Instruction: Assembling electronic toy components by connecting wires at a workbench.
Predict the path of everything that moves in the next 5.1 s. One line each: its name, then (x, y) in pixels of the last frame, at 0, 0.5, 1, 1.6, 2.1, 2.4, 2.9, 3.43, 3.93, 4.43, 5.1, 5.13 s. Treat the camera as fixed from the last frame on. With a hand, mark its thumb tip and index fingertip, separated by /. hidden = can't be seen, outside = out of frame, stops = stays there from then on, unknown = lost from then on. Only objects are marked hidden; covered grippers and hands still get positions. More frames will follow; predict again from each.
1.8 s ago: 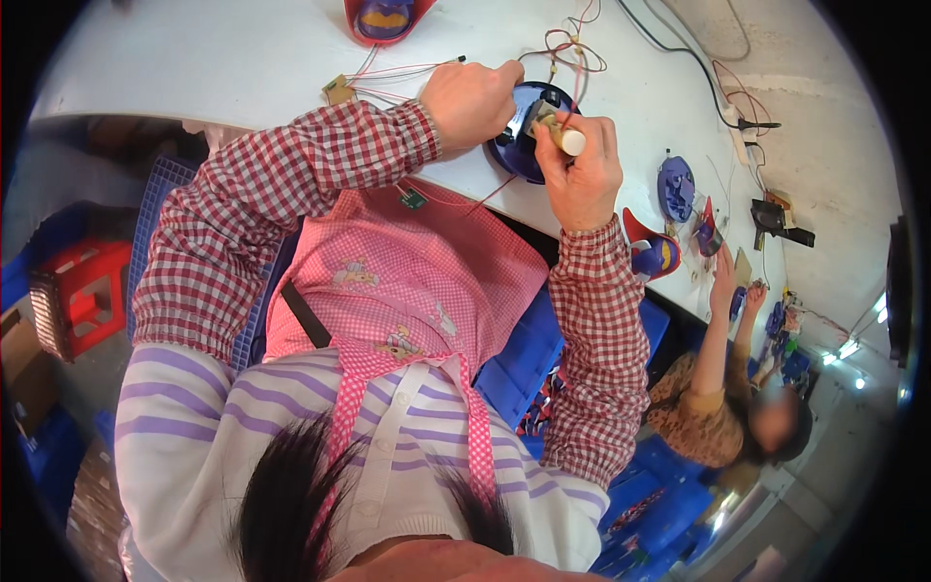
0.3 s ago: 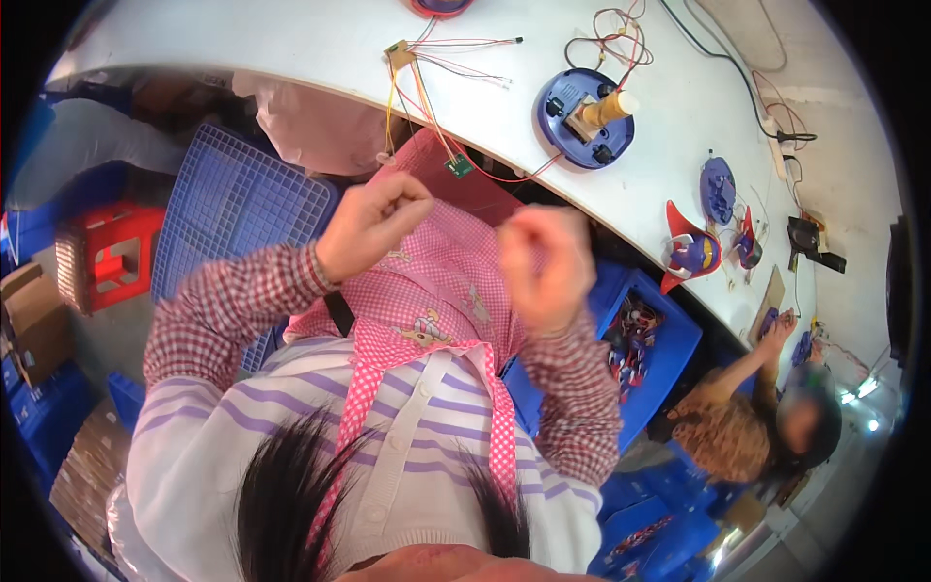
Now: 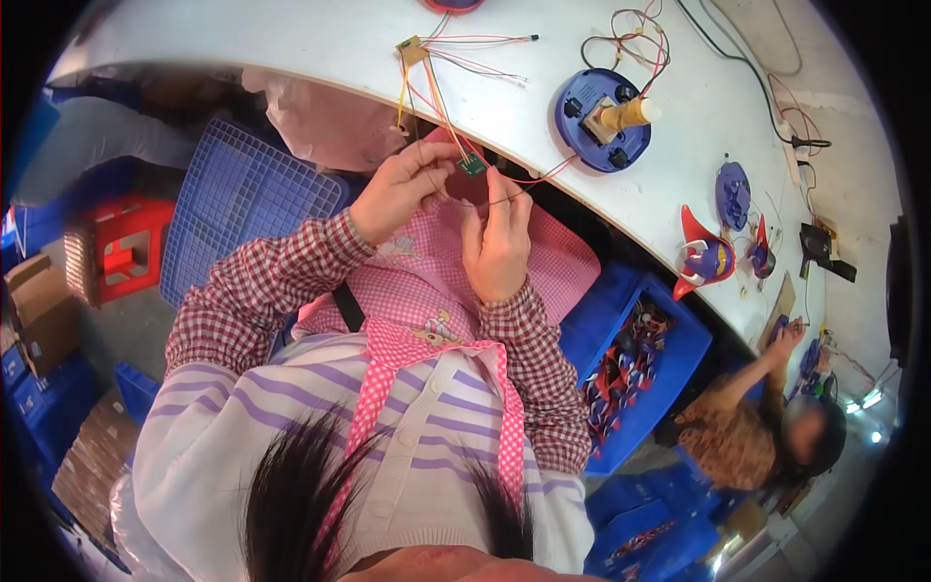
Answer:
wire harness with small circuit boards: (412, 52) (411, 52) (406, 51) (413, 45) (416, 43) (418, 46) (420, 42) (416, 47) (426, 48) (404, 38) stops
left hand: (443, 177)/(459, 156) (414, 179)/(432, 148) (394, 55)/(394, 26) (416, 35)/(414, 34) (422, 35)/(422, 31) (423, 34)/(426, 31) (421, 33)/(423, 28) (420, 34)/(419, 31) (432, 36)/(432, 22) (366, 141)/(356, 108) (394, 173)/(404, 162) (395, 174)/(406, 163)
right hand: (472, 206)/(482, 178) (461, 179)/(475, 149) (460, 169)/(451, 151) (444, 168)/(437, 151) (446, 165)/(439, 147) (459, 163)/(444, 148) (451, 164)/(433, 156) (447, 156)/(432, 154) (447, 154)/(433, 152) (457, 148)/(442, 146) stops

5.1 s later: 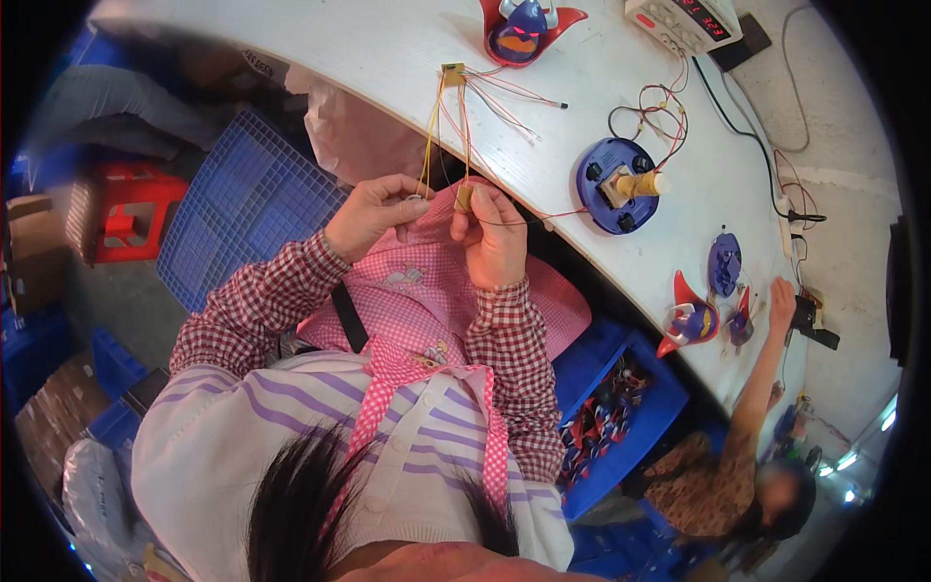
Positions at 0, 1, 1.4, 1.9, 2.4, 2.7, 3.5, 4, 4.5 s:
wooden-handled test probe: (634, 186) (634, 186) (634, 186) (634, 186) (634, 186) (634, 186) (626, 190) (684, 195) (690, 187)
wire harness with small circuit boards: (452, 76) (456, 74) (454, 76) (454, 76) (455, 78) (461, 82) (467, 91) (467, 91) (474, 95)
left hand: (420, 203)/(430, 195) (442, 198)/(438, 201) (440, 198)/(437, 200) (438, 199)/(437, 202) (436, 200)/(433, 204) (442, 198)/(440, 176) (595, 218)/(619, 129) (493, 76)/(465, 20) (523, 38)/(499, 9)
right hand: (480, 193)/(466, 187) (455, 211)/(463, 201) stops

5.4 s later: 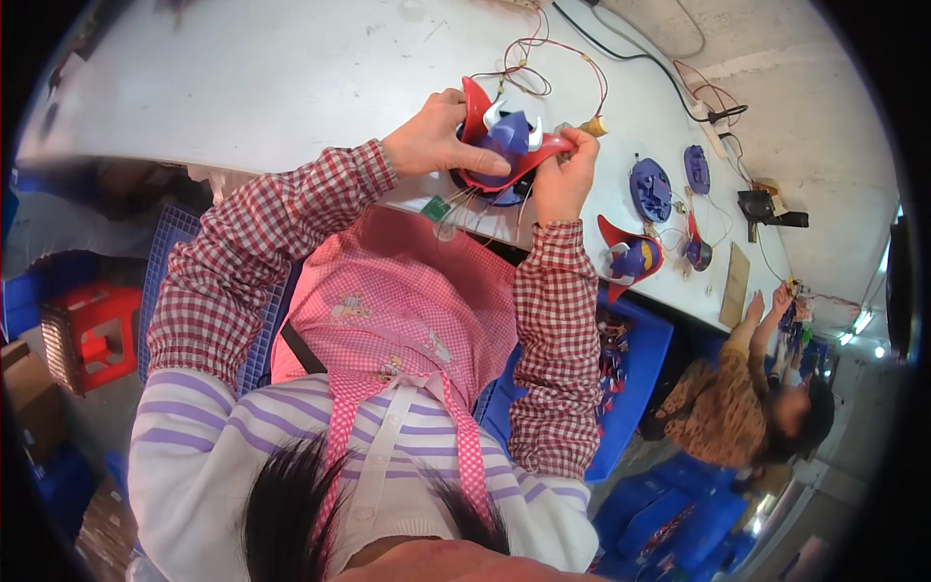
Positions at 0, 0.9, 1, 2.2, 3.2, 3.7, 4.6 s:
purple horned toy head with red collar: (503, 145) (349, 69) (344, 72) (162, 47) (136, 43) stops
round purple toy base: (506, 186) (380, 101) (375, 105) (165, 61) hidden hidden hidden
wire harness with small circuit boards: (463, 201) (368, 135) (368, 136) hidden hidden hidden hidden
purple horned toy head with red collar: (631, 258) (631, 258) (631, 258) (631, 258) (652, 264) (600, 250) (494, 221)
round purple toy base: (650, 191) (650, 191) (650, 191) (650, 191) (650, 191) (640, 192) (666, 225)
wire harness with small circuit boards: hidden hidden hidden hidden (659, 238) (638, 233) (553, 247)
left hand: (492, 161)/(480, 120) (375, 64)/(371, 55) (371, 65)/(368, 56) (171, 44)/(168, 44) (620, 306)/(659, 244) (595, 266)/(625, 233) (496, 257)/(536, 193)
right hand: (534, 144)/(555, 135) (378, 164)/(371, 134) (378, 167)/(376, 136) (367, 213)/(371, 203) (673, 270)/(674, 264) (649, 182)/(670, 160) (679, 210)/(678, 199)

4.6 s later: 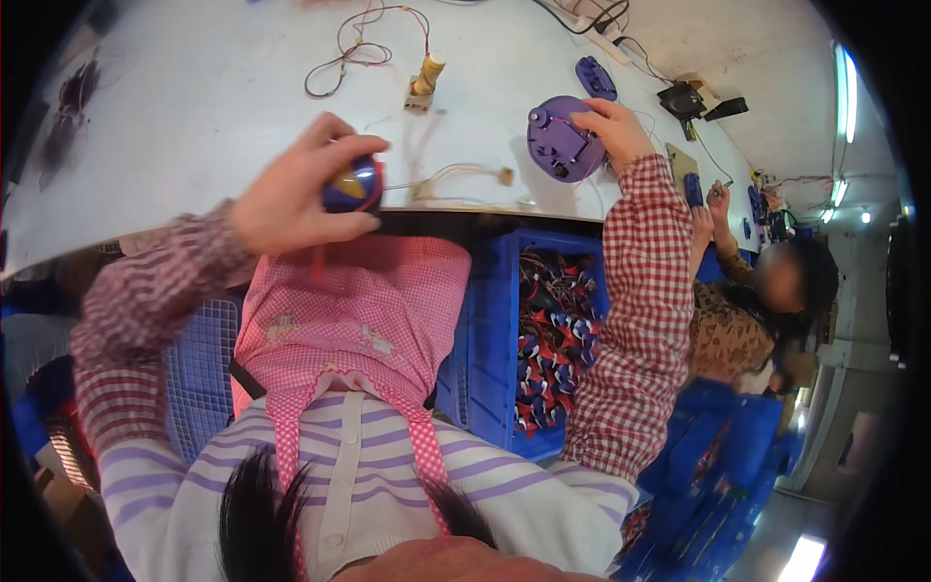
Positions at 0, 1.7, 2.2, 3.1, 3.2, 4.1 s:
wooden-handled test probe: (423, 84) (448, 81) (426, 76) (397, 124) (397, 123) (390, 129)
purple horned toy head with red collar: (349, 183) (188, 98) stops
round purple toy base: (566, 138) (400, 138) (387, 135) (396, 140) (396, 141) (386, 138)
wire harness with small circuit boards: (423, 189) (218, 142) (218, 142) (218, 142) (218, 142) (226, 136)
left hand: (362, 216)/(380, 143) (243, 251)/(252, 235) (347, 120)/(345, 101) (366, 109)/(360, 108) (365, 107)/(359, 106) (229, 143)/(232, 115)
right hand: (571, 117)/(572, 109) (421, 94)/(455, 71) (431, 63)/(438, 61) (389, 127)/(401, 117) (388, 124)/(401, 116) (327, 194)/(323, 175)

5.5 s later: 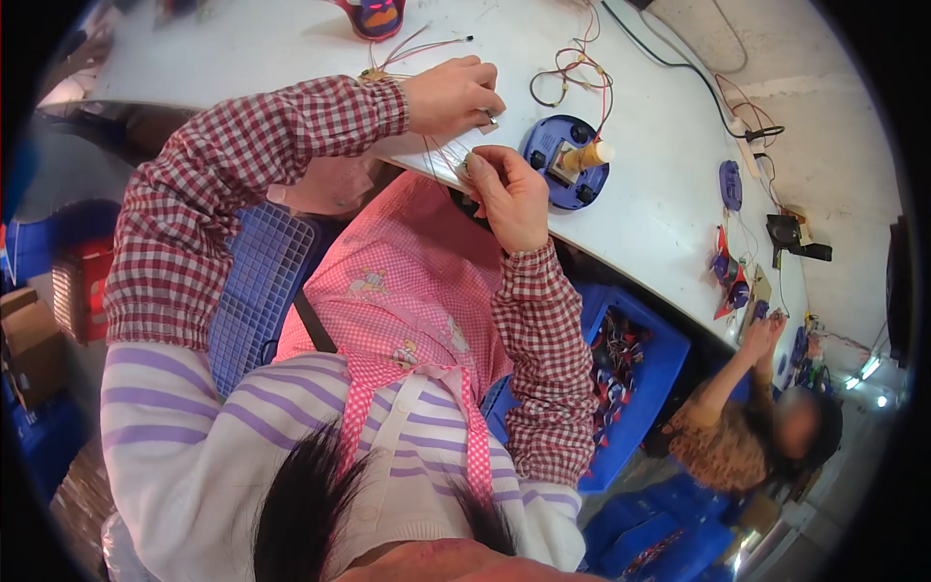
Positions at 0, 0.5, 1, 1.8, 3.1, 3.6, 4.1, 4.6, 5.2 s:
wire harness with small circuit boards: (374, 77) (372, 79) (373, 76) (357, 74) stops
left hand: (482, 109)/(501, 102) (482, 124)/(503, 115) (479, 126)/(506, 115) (470, 106)/(481, 93) (461, 112)/(475, 102) (459, 106)/(473, 99) (521, 162)/(549, 94) (554, 181)/(569, 106) (360, 31)/(321, 17)
right hand: (473, 163)/(472, 158) (476, 158)/(475, 154) (481, 162)/(480, 156) (486, 114)/(490, 101) (478, 113)/(481, 104) (474, 109)/(478, 99) (579, 185)/(598, 180) (572, 154)/(584, 153) (599, 118)/(623, 102)

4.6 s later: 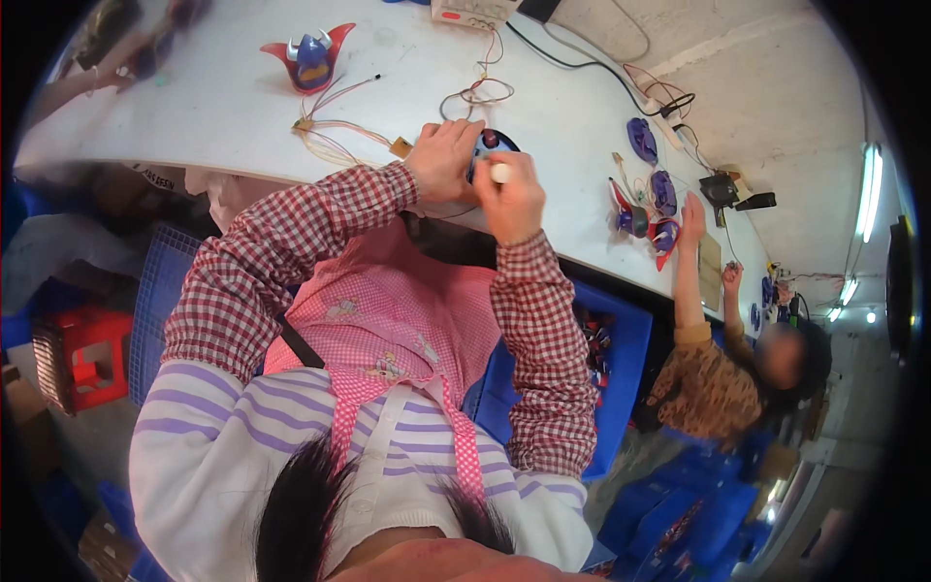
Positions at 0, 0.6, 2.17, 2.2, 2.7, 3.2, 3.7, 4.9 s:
wooden-handled test probe: (498, 173) hidden (556, 152) stops
purple horned toy head with red collar: (310, 63) (304, 64) (436, 112) (409, 99) (163, 49) (166, 30) stops
round purple toy base: (492, 157) (481, 168) (439, 169) (421, 158) (151, 71) hidden hidden hidden
wire harness with small circuit boards: (303, 127) (303, 127) (394, 206) (383, 201) hidden hidden hidden hidden
purple toy head with red and black collar: (630, 217) (630, 217) (630, 217) (630, 217) (630, 217) (630, 217) (598, 235) (564, 223)
round purple toy base: (642, 140) (642, 140) (642, 140) (642, 140) (642, 140) (642, 140) (642, 140) (622, 125)
left hand: (482, 190)/(484, 122) (300, 85)/(266, 75) (442, 166)/(444, 109) (417, 151)/(412, 98) (165, 67)/(164, 67) (333, 148)/(348, 126) (566, 252)/(599, 208) (524, 253)/(545, 217)
right hand: (489, 160)/(499, 157) (506, 125)/(525, 107) (471, 124)/(473, 110) (458, 120)/(462, 106) (471, 212)/(478, 204) (656, 232)/(656, 232) (595, 224)/(591, 221) (621, 131)/(638, 130)

